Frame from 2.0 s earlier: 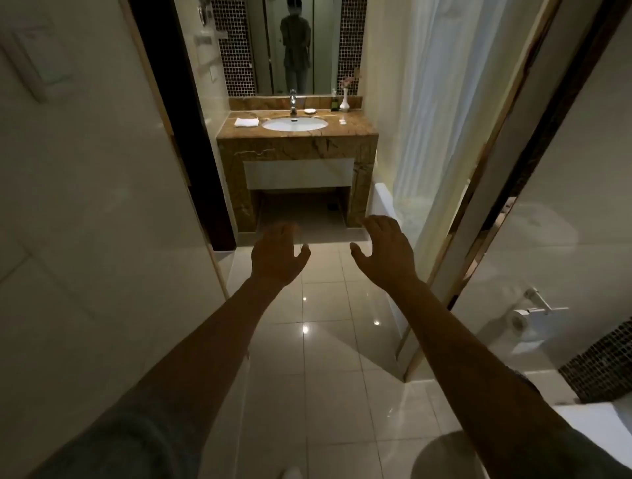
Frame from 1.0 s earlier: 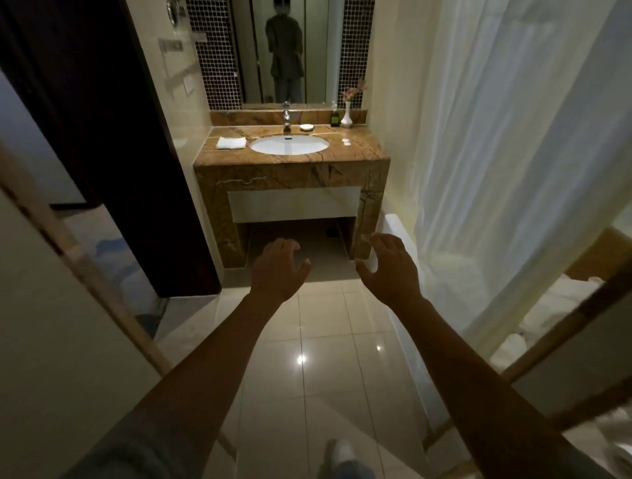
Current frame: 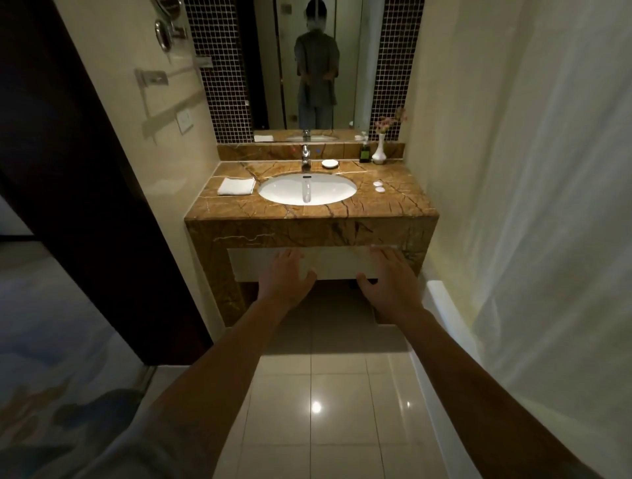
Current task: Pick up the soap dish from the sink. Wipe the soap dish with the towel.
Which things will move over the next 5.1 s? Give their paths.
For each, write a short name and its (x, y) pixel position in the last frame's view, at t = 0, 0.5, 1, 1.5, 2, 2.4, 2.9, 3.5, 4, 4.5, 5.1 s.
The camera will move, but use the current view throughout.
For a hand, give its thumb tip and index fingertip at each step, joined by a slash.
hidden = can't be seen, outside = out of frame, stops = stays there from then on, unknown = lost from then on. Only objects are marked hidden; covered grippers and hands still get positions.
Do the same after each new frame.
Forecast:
small white soap dish: (330, 163) (330, 163) (330, 163) (330, 163) (330, 163) (330, 163) (330, 163) (330, 163) (329, 165) (328, 170) (318, 171)
left hand: (313, 267)/(302, 253) (304, 215)/(297, 206) (313, 179)/(307, 172) (316, 164)/(311, 160) (313, 150)/(310, 147) (320, 150)/(317, 148) (328, 147)/(325, 146) (324, 160)/(322, 160) (322, 166)/(320, 168) (321, 169)/(319, 172) (311, 173)/(308, 172)
right hand: (358, 273)/(367, 248) (342, 220)/(349, 203) (347, 183)/(349, 170) (342, 167)/(345, 156) (333, 160)/(338, 150) (336, 154)/(340, 145) (340, 153)/(341, 143) (339, 159)/(340, 158) (337, 166)/(337, 167) (336, 171)/(336, 172) (327, 175)/(328, 172)

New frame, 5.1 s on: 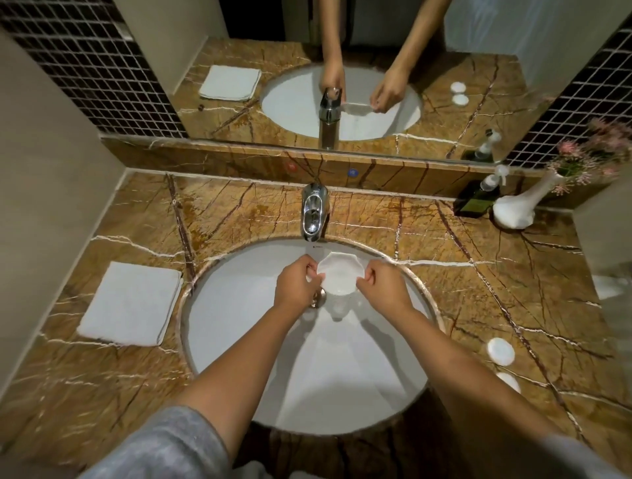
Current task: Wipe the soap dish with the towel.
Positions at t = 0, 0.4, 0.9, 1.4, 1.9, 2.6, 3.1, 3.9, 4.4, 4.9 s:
small white soap dish: (341, 273) (321, 278) (295, 284) (169, 297) (84, 323) (42, 330) (63, 336) (245, 281) (274, 285) (279, 289)
white hand towel: (131, 303) (131, 303) (131, 303) (131, 303) (134, 302) (87, 328) (119, 311) (247, 277) (288, 297) (285, 312)
left hand: (322, 274)/(316, 272) (300, 280)/(295, 282) (277, 289)/(271, 286) (145, 301)/(152, 292) (56, 335)/(60, 323) (14, 347)/(19, 335) (37, 350)/(39, 340) (228, 275)/(240, 270) (255, 277)/(266, 269) (260, 279)/(273, 273)
right hand: (363, 283)/(368, 283) (343, 281)/(346, 279) (314, 279)/(320, 290) (190, 292)/(194, 302) (135, 296)/(151, 264) (91, 347)/(118, 332) (121, 333)/(107, 311) (255, 306)/(249, 279) (300, 305)/(293, 292) (291, 308)/(282, 298)

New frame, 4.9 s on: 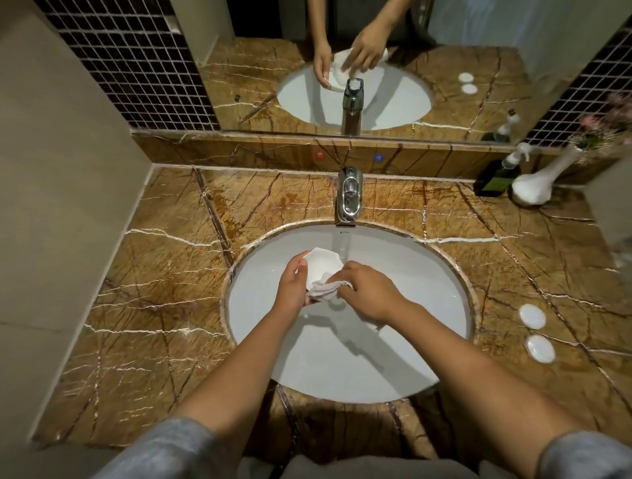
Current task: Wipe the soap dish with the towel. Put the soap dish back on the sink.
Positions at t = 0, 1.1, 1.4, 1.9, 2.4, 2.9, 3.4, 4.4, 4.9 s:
small white soap dish: (321, 269) (340, 278) (358, 288) (331, 280) (322, 279) (303, 268) (205, 273) (203, 277) (381, 261)
white hand towel: (331, 288) (378, 279) (384, 291) (346, 276) (366, 278) (311, 277) (255, 271) (168, 313) (168, 313)
left hand: (303, 259)/(313, 254) (320, 278)/(336, 267) (342, 283)/(357, 277) (319, 287)/(325, 278) (314, 275)/(309, 272) (293, 265)/(300, 271) (195, 278)/(200, 279) (196, 280)/(202, 280) (355, 263)/(356, 263)
right hand: (338, 283)/(326, 276) (382, 274)/(369, 269) (372, 276)/(358, 277) (356, 279)/(339, 269) (370, 274)/(361, 266) (319, 296)/(309, 276) (250, 278)/(252, 257) (232, 273)/(233, 271) (401, 267)/(401, 266)

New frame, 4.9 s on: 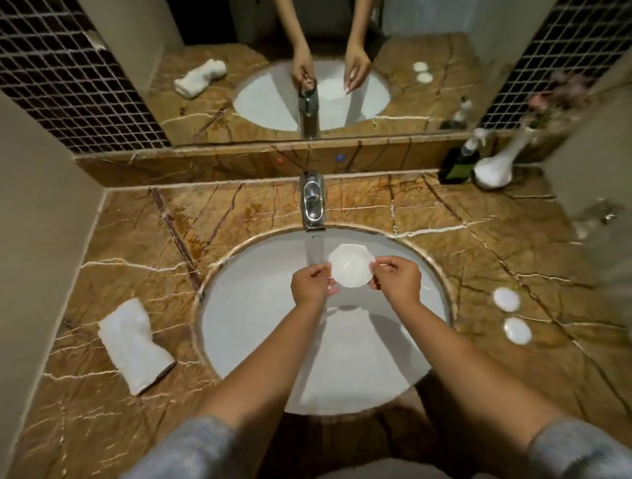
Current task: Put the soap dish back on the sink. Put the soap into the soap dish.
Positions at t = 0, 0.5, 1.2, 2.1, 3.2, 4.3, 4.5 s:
small white soap dish: (352, 265) (375, 205) (370, 197) stops
round white soap: (507, 299) hidden hidden (505, 300) (518, 330) (366, 195) (367, 194)
left hand: (328, 269)/(329, 268) (352, 213)/(355, 211) (346, 199)/(349, 203) (489, 293)/(484, 288) (467, 294)/(464, 295) (329, 245)/(328, 247) (334, 247)/(334, 250)
right hand: (374, 267)/(374, 265) (396, 202)/(393, 201) (393, 194)/(391, 195) (498, 304)/(505, 285) (507, 336)/(521, 316) (365, 202)/(366, 186) (363, 202)/(366, 185)

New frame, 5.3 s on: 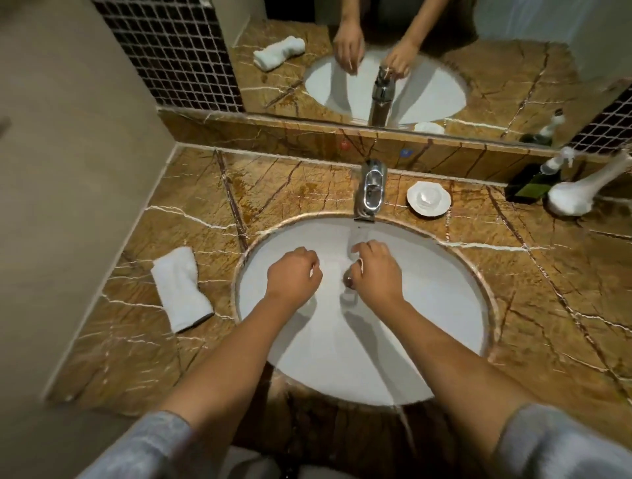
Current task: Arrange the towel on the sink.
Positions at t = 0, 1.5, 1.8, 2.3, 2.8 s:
white hand towel: (181, 288) (210, 289) (200, 266) (210, 267) (200, 271)
left hand: (316, 262)/(316, 263) (190, 250)/(211, 241) (164, 236)/(174, 222) (150, 288)/(160, 284) (132, 300)/(147, 292)
right hand: (361, 262)/(355, 250) (212, 270)/(213, 268) (204, 249)/(210, 251) (206, 304)/(199, 296) (199, 314)/(189, 304)

